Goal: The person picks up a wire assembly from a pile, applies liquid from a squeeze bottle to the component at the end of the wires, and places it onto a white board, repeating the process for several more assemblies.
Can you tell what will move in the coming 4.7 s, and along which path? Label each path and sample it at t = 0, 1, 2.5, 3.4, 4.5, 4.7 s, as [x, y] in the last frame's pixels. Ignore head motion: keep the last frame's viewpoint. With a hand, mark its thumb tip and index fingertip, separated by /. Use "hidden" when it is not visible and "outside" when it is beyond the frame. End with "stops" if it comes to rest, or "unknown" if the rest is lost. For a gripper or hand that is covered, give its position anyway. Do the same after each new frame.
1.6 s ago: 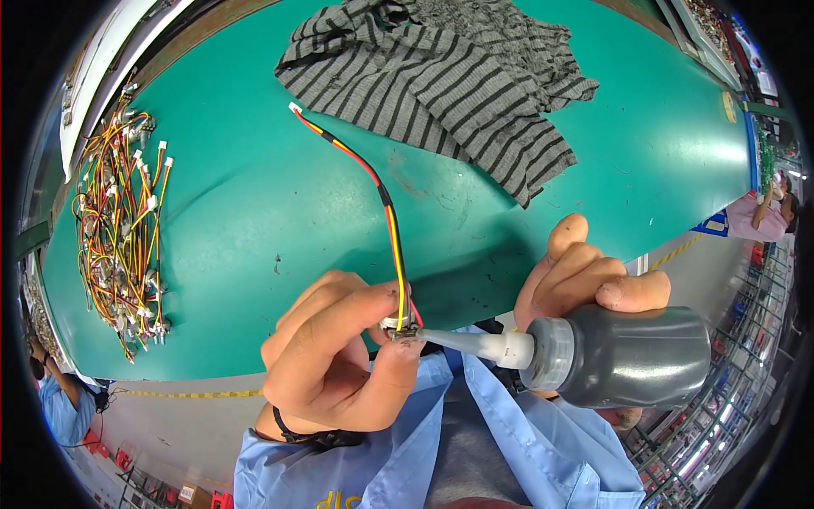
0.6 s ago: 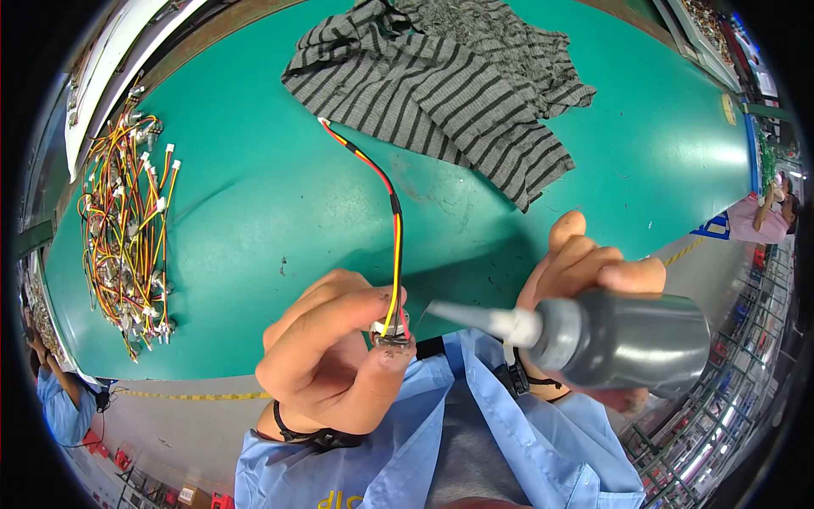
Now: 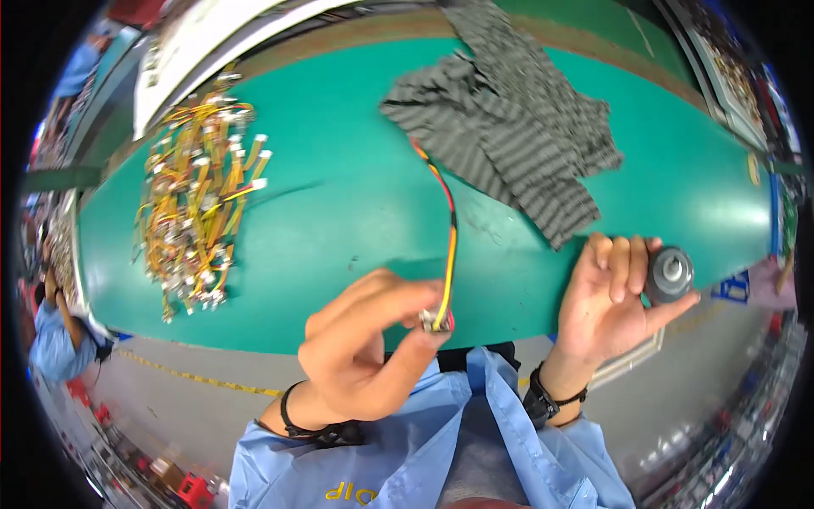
dark squeeze bottle with nozzle: [669, 274] [664, 272] [662, 267] [652, 276] [634, 341] [634, 341]
wire assembly with potentiometer: [453, 223] [187, 48] [150, 66] hidden hidden hidden
wire assembly with potentiometer: hidden hidden [246, 233] [475, 179] [484, 191] [488, 189]
left hand: [422, 321]/[424, 279] [151, 101]/[153, 88] [240, 311]/[229, 305] [480, 304]/[478, 281] [488, 318]/[492, 278] [491, 321]/[495, 279]
right hand: [698, 299]/[664, 245] [693, 286]/[657, 250] [692, 281]/[655, 250] [684, 294]/[647, 248] [652, 410]/[637, 295] [652, 412]/[638, 294]

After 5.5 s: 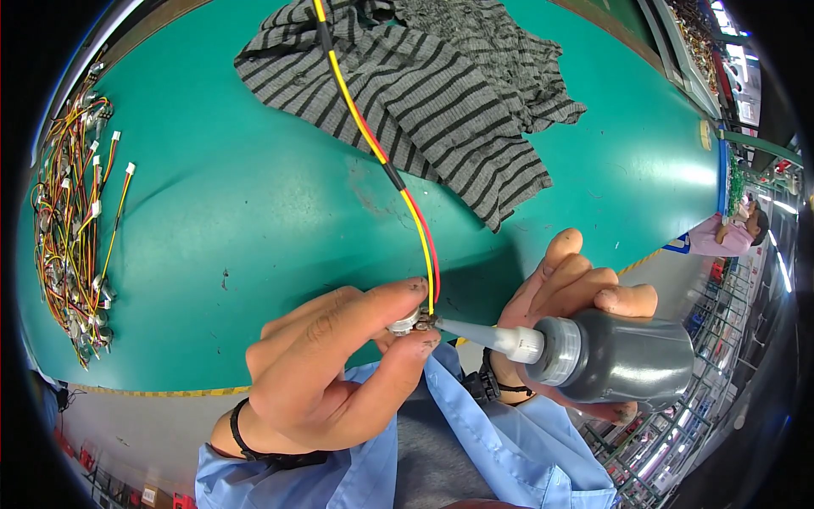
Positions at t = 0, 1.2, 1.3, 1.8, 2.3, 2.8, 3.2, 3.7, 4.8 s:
dark squeeze bottle with nozzle: [603, 356] [599, 361] [598, 361] [603, 361] [602, 360] [607, 359] [609, 358] [608, 358] [613, 261]
wire assembly with potentiometer: [379, 153] [388, 159] [390, 159] [381, 167] [382, 166] [396, 166] [395, 169] [394, 168] [447, 90]
left hand: [413, 336]/[408, 286] [401, 343]/[401, 289] [402, 343]/[401, 286] [393, 344]/[401, 286] [389, 343]/[400, 286] [389, 345]/[394, 272] [385, 342]/[398, 282] [383, 338]/[400, 277] [426, 231]/[446, 192]
right hand: [621, 442]/[613, 301] [614, 438]/[608, 310] [614, 439]/[608, 310] [614, 359]/[610, 313] [629, 414]/[608, 312] [631, 404]/[615, 307] [627, 362]/[614, 308] [623, 428]/[616, 306] [550, 274]/[603, 200]

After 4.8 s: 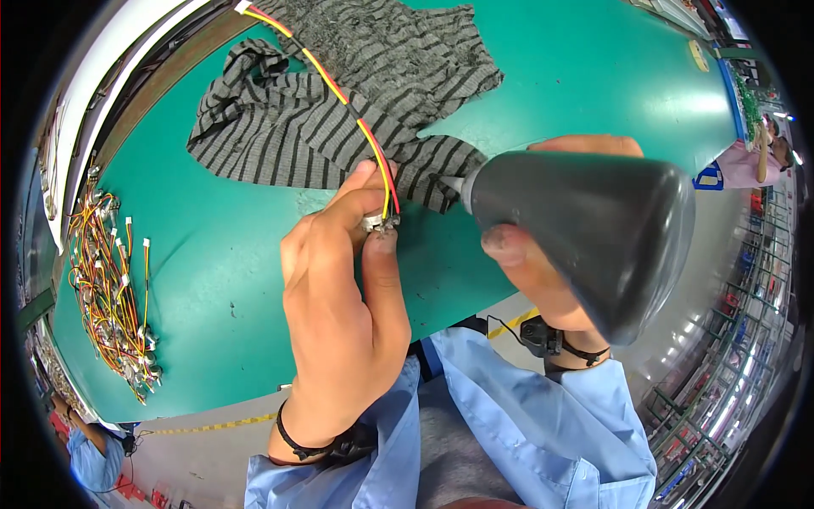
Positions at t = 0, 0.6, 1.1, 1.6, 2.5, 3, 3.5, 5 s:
dark squeeze bottle with nozzle: [572, 223] [602, 296] [561, 322] [565, 322] [557, 325] [561, 326] [557, 326] [563, 317]
wire assembly with potentiometer: [351, 109] [273, 186] [336, 180] [355, 180] [311, 190] [292, 191] [274, 195] [271, 199]
left hand: [375, 238]/[378, 200] [346, 306]/[326, 268] [364, 317]/[333, 286] [371, 323]/[341, 287] [364, 334]/[337, 290] [359, 334]/[335, 291] [355, 336]/[329, 291] [348, 355]/[322, 289]
right hand: [500, 252]/[544, 157] [658, 376]/[608, 221] [583, 416]/[556, 262] [596, 407]/[561, 260] [571, 420]/[558, 263] [572, 431]/[566, 263] [570, 422]/[552, 263] [560, 425]/[554, 261]

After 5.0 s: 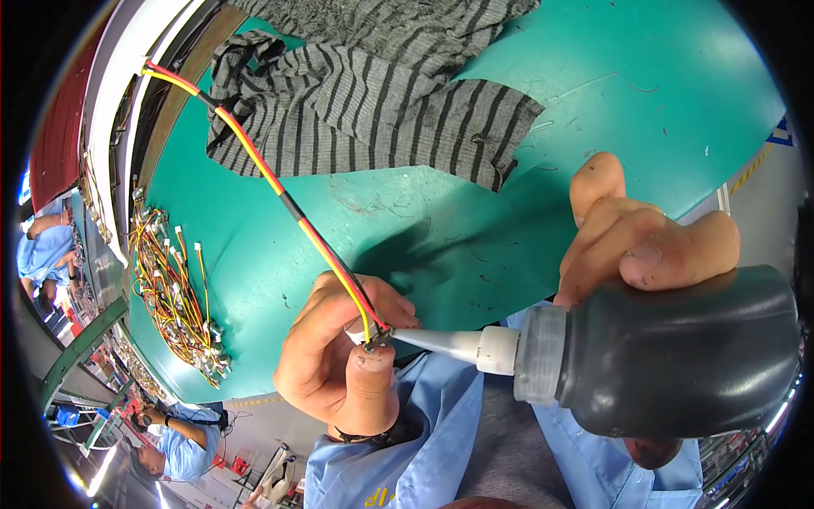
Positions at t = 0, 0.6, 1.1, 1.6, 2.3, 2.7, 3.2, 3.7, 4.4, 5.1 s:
dark squeeze bottle with nozzle: [642, 354] [648, 352] [735, 201] [716, 203] [623, 375] [613, 378] [617, 369] [729, 276] [730, 178] [729, 182]
wire assembly with potentiometer: [282, 193] [298, 185] [285, 176] [263, 176] [282, 217] [286, 230] [302, 217] [129, 208] [58, 167] [98, 136]
left hand: [384, 358]/[355, 284] [371, 353]/[349, 271] [330, 355]/[330, 268] [325, 344]/[320, 269] [384, 378]/[375, 306] [389, 391]/[383, 319] [393, 383]/[387, 314] [219, 361]/[191, 324] [57, 222]/[55, 206] [85, 168]/[86, 159]
right hand: [599, 495]/[639, 261] [630, 449]/[640, 233] [787, 272]/[731, 131] [771, 270]/[714, 114] [645, 467]/[635, 241] [642, 469]/[630, 254] [646, 460]/[625, 250] [757, 331]/[726, 178] [759, 211]/[702, 116] [763, 195]/[703, 117]

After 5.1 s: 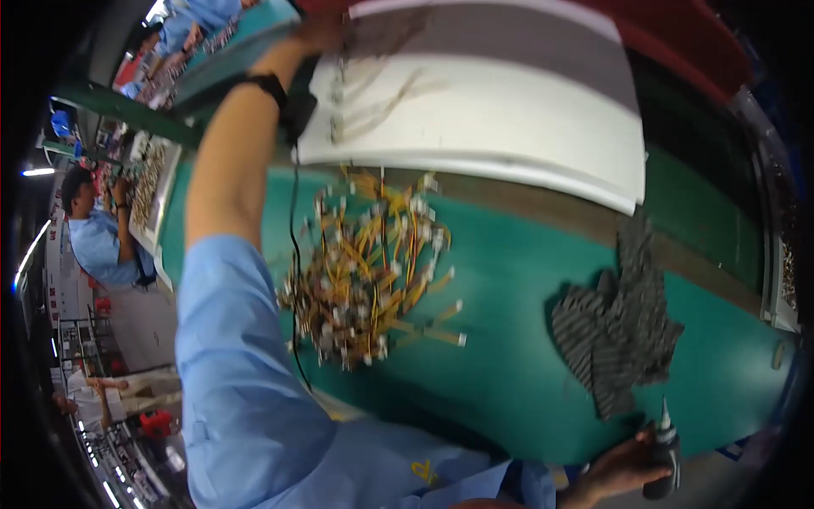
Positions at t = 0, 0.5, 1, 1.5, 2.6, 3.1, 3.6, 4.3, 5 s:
dark squeeze bottle with nozzle: [661, 458] [670, 447] [665, 447] [668, 445] [654, 452] [658, 457] [647, 462] [634, 456] [660, 483]
wire assembly with potentiometer: hidden hidden [384, 331] [400, 436] [575, 376] [616, 353] [614, 376] [594, 388] [604, 388]
gray cloth with black stripes: [595, 344] [595, 344] [595, 344] [595, 344] [595, 344] [595, 344] [586, 362] [588, 369] [594, 375]
left hand: [346, 24]/[354, 21] [324, 347]/[329, 340] [346, 366]/[342, 362] [363, 440]/[353, 438] [549, 427]/[559, 417] [582, 403]/[596, 401] [574, 414]/[586, 418] [559, 427]/[568, 436] [565, 426]/[572, 432]
right hand: [671, 468]/[672, 431] [680, 471]/[674, 430] [674, 471]/[656, 440] [682, 465]/[660, 433] [669, 476]/[661, 443] [667, 489]/[674, 446] [640, 484]/[664, 436] [602, 448]/[636, 431] [637, 476]/[663, 460]

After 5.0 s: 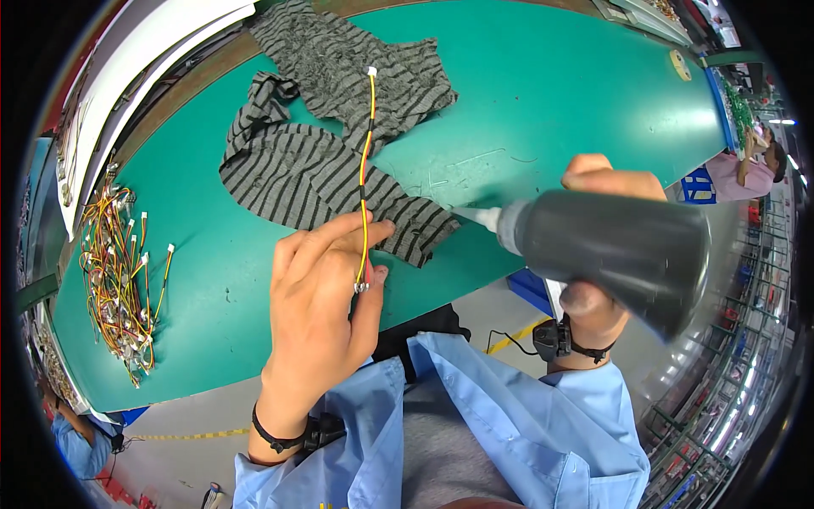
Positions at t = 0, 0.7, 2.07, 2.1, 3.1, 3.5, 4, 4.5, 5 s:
dark squeeze bottle with nozzle: [600, 248] [457, 74] [573, 364] [580, 323] [450, 207] [515, 189] [528, 181] [523, 184] [530, 184]
wire assembly with potentiometer: [362, 185] [353, 172] [265, 183] [256, 190] [184, 176] [180, 198] [181, 214] [198, 203] [225, 195]
gray cloth with black stripes: [328, 181] [316, 178] [307, 196] [307, 196] [308, 185] [337, 215] [369, 231] [359, 236] [357, 251]
left hand: [363, 271]/[363, 272] [368, 264]/[370, 250] [304, 268]/[299, 239] [299, 276]/[296, 250] [261, 234]/[243, 226] [289, 224]/[249, 238] [318, 233]/[257, 275] [340, 245]/[265, 271] [340, 262]/[269, 276]
right hand: [525, 266]/[560, 204] [404, 105]/[440, 91] [484, 444]/[482, 363] [531, 423]/[512, 319] [436, 230]/[434, 159] [554, 190]/[488, 143] [605, 194]/[505, 131] [597, 194]/[499, 130] [609, 191]/[508, 128]

